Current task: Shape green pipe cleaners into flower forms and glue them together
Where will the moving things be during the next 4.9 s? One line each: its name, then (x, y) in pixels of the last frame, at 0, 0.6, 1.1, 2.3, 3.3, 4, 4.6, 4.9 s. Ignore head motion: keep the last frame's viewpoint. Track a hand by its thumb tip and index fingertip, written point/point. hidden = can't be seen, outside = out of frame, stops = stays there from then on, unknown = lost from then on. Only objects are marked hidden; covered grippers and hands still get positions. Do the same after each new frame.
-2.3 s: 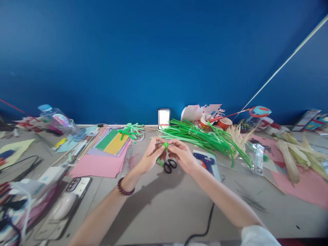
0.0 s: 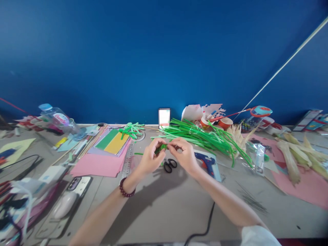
blue hot glue gun: (207, 161) (207, 161) hidden (214, 166) (199, 147) (187, 147) (189, 146) (192, 143)
left hand: (164, 151)/(165, 146) (165, 151)/(166, 145) (163, 145)/(163, 144) (164, 147)/(164, 145) (165, 145)/(165, 144) (160, 144)/(160, 138) stops
right hand: (169, 146)/(167, 148) (169, 145)/(167, 148) (186, 154)/(187, 158) (213, 173)/(214, 178) (200, 149)/(192, 153) (182, 151)/(184, 156) (182, 150)/(185, 156) (186, 149)/(186, 155)

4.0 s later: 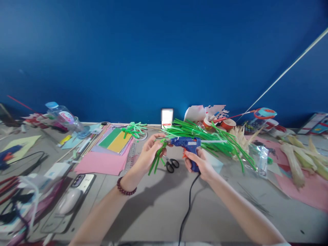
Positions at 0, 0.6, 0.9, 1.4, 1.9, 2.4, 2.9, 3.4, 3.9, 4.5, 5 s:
blue hot glue gun: (191, 147) (193, 146) (196, 144) (193, 146) (197, 143) (195, 145) (192, 158) (201, 149) (199, 151) (216, 164) (213, 167)
right hand: (186, 152)/(187, 156) (186, 150)/(188, 157) (189, 149)/(189, 155) (187, 151)/(188, 157) (191, 149)/(192, 155) (189, 150)/(190, 157) (189, 160)/(189, 154) (193, 154)/(193, 159) (191, 157)/(194, 162) (215, 167)/(216, 176) (211, 176)/(211, 177)

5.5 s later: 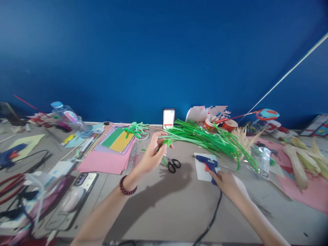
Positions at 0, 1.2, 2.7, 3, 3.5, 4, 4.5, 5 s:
green pipe cleaner flower: (167, 143) (170, 151) (172, 146) (173, 147) (171, 155) (169, 155) (172, 147) (172, 148)
left hand: (167, 144)/(166, 137) (170, 148)/(173, 139) (174, 147)/(174, 143) (174, 148)/(171, 142) (173, 149)/(172, 149) (172, 143)/(169, 146) (176, 149)/(169, 146) (173, 150)/(176, 145)
right hand: (210, 171)/(219, 183) (177, 152)/(171, 148) (176, 149)/(173, 147) (176, 149)/(174, 147) (178, 152)/(177, 151) (177, 149)/(178, 148) (179, 144)/(180, 147) (178, 147)/(180, 146)

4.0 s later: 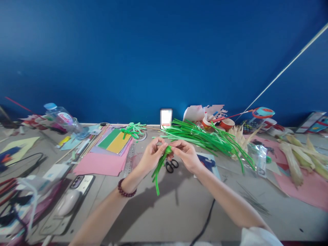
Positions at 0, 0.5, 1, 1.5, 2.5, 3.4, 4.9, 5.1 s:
green pipe cleaner flower: (165, 155) (169, 148) (168, 148) (169, 148) (164, 147) (169, 150) (170, 147) (170, 147)
left hand: (168, 144)/(165, 147) (172, 149)/(166, 146) (170, 150)/(173, 145) (170, 148)/(170, 144) (166, 143)/(166, 134) (170, 147)/(171, 145) stops
right hand: (173, 149)/(174, 148) (175, 144)/(176, 147) (175, 147)/(176, 146) (177, 145)/(178, 147) (174, 141)/(179, 150) (174, 149)/(173, 143) (172, 148)/(171, 145) (172, 147)/(171, 145)

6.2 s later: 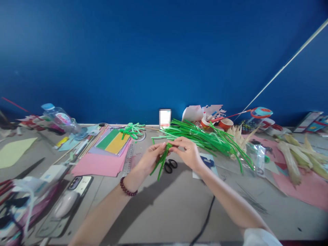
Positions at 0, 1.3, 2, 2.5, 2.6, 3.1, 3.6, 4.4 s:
right hand: (170, 148)/(167, 142) (171, 152)/(168, 149) (172, 152)/(169, 143) (172, 147)/(168, 142) (172, 147)/(169, 142) (172, 145)/(169, 143) (171, 148)/(170, 145) (174, 144)/(173, 144)

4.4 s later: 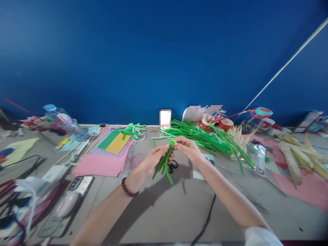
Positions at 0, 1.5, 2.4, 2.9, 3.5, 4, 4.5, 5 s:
left hand: (170, 146)/(172, 152) (175, 151)/(176, 154) (168, 152)/(170, 149) (171, 152)/(171, 149) (170, 155)/(174, 150) (170, 154)/(171, 144) (171, 153)/(173, 147) (171, 154)/(170, 139)
right hand: (175, 144)/(174, 144) (173, 146)/(170, 151) (170, 151)/(169, 157) (173, 150)/(170, 154) (172, 153)/(172, 157) (174, 149)/(169, 151) (174, 149)/(171, 153) (175, 148)/(171, 148)

